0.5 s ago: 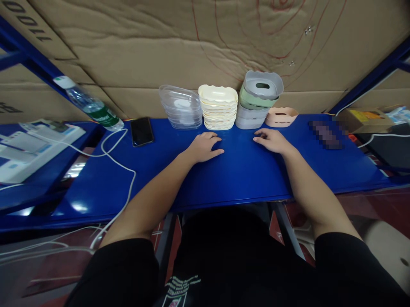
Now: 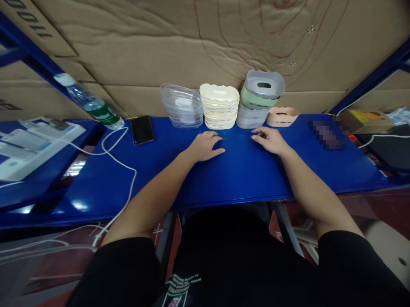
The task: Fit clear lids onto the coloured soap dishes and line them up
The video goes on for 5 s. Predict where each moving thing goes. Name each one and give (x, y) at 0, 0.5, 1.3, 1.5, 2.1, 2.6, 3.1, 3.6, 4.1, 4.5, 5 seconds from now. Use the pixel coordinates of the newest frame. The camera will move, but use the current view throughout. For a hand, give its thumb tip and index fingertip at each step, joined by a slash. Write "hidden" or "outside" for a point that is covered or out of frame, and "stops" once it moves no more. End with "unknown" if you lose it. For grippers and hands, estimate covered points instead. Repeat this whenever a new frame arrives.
cream soap dish base: (220, 94) (218, 95) (227, 95) (231, 136) (232, 155) stops
pink slotted soap dish: (283, 114) (283, 114) (283, 114) (283, 114) (283, 114) (283, 114) (283, 114) (283, 114) (279, 114) (287, 104) (237, 120)
left hand: (223, 150)/(221, 140) (224, 150)/(222, 140) (222, 148)/(223, 135) (223, 151)/(214, 114) (226, 170)/(228, 145) (226, 169)/(228, 145) (226, 169)/(228, 144) (227, 168)/(227, 144) (228, 166)/(227, 142) (228, 166)/(227, 143) (235, 155)/(222, 109)
right hand: (251, 137)/(250, 134) (230, 106)/(226, 102) (243, 111)/(240, 104) (243, 124)/(243, 131) (235, 141)/(236, 144) (234, 146)/(235, 146) (235, 147)/(233, 145) (249, 108)/(248, 106) (281, 119)/(280, 115) (286, 109)/(285, 113) (244, 126)/(243, 128)

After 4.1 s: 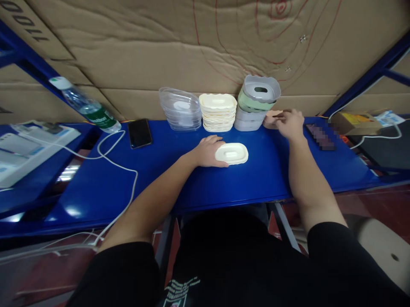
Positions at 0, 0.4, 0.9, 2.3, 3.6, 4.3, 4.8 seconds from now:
cream soap dish base: (231, 153) (232, 154) (231, 156) (230, 164) (227, 163) stops
pink slotted soap dish: (276, 118) (284, 108) (237, 125) (230, 152) stops
clear plastic lid: (180, 101) (180, 101) (180, 101) (180, 101) (180, 103) (176, 94) (198, 104)
left hand: (228, 168)/(226, 145) (228, 168)/(226, 145) (234, 157)/(221, 113) (225, 162)/(227, 141) (185, 109)/(174, 98) (182, 114)/(174, 102) (207, 128)/(197, 121)
right hand: (279, 122)/(277, 119) (283, 113)/(282, 117) (244, 129)/(243, 132) (239, 167)/(230, 139) (235, 168)/(227, 141) (234, 168)/(227, 140) (241, 134)/(234, 116)

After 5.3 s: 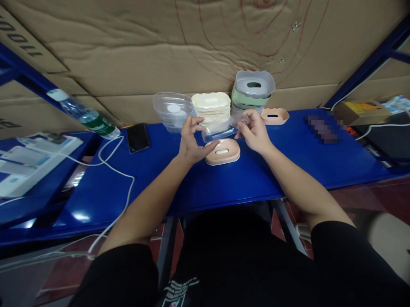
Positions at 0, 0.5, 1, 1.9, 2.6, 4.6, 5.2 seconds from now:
pink slotted soap dish: (223, 152) (223, 152) (221, 152) (221, 151) (221, 149) hidden (299, 133)
clear plastic lid: (219, 129) (220, 142) (221, 145) (221, 148) (221, 146) hidden (299, 129)
right hand: (237, 122)/(233, 109) (225, 152)/(217, 130) (227, 159)/(216, 132) (227, 162)/(219, 135) (226, 162)/(218, 135) unknown

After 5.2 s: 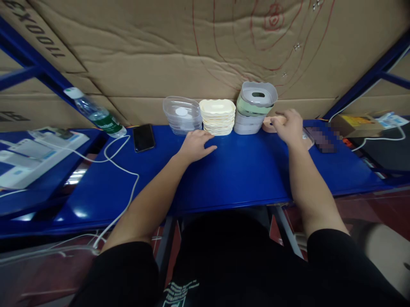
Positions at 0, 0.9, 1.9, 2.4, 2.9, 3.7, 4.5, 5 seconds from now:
cream soap dish base: (217, 107) (217, 107) (217, 107) (217, 106) (221, 121) (229, 164) (227, 167) (227, 167)
pink slotted soap dish: (273, 124) (274, 125) (267, 128) (271, 128) (271, 128) (271, 128) (256, 139) (228, 140)
left hand: (214, 146)/(214, 138) (190, 126)/(178, 110) (192, 125)/(182, 110) (206, 117)/(208, 111) (203, 123)/(204, 119) (216, 156)/(221, 156) (224, 153)/(226, 139) (226, 160)/(222, 126)
right hand: (273, 119)/(273, 114) (264, 137)/(266, 136) (257, 142)/(263, 143) (245, 140)/(247, 140) (239, 136)/(241, 122) (244, 146)/(250, 146) (251, 129)/(260, 136) (243, 125)/(244, 134)

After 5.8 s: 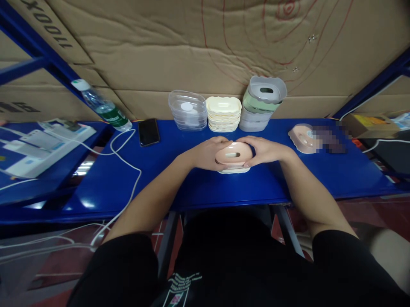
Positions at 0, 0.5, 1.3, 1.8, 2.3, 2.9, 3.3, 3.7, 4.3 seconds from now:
left hand: (226, 168)/(236, 145) (225, 174)/(236, 149) (223, 173)/(234, 150) (206, 126)/(204, 120) (183, 118)/(182, 112) (188, 116)/(183, 113) (189, 117)/(180, 111) (188, 116)/(179, 109) (193, 114)/(187, 112)
right hand: (244, 169)/(233, 146) (245, 172)/(233, 151) (241, 173)/(230, 149) (239, 170)/(229, 145) (238, 171)/(229, 146) (238, 170)/(229, 143) (237, 169)/(229, 143) (237, 169)/(229, 143) (235, 152)/(236, 121)

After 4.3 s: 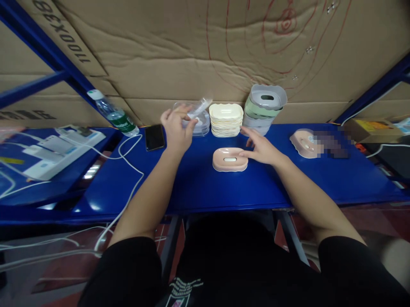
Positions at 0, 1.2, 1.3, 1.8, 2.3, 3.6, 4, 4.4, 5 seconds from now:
pink slotted soap dish: (230, 159) (231, 159) (231, 160) (231, 159) (231, 160) (231, 158) (231, 159) (231, 159) (260, 153)
clear plastic lid: (196, 110) (231, 154) (231, 155) (231, 156) (231, 155) (231, 154) (230, 155) (231, 155) (259, 148)
left hand: (197, 121)/(191, 118) (228, 170)/(231, 143) (227, 170)/(231, 144) (227, 173)/(230, 142) (225, 172)/(232, 145) (228, 171)/(232, 144) (225, 172)/(229, 145) (226, 172)/(233, 145) (225, 165)/(224, 144)
right hand: (237, 156)/(238, 126) (237, 168)/(232, 143) (237, 170)/(232, 144) (237, 171)/(233, 147) (238, 173)/(231, 148) (239, 170)/(230, 146) (239, 171)/(229, 145) (236, 169)/(228, 146) (257, 149)/(255, 146)

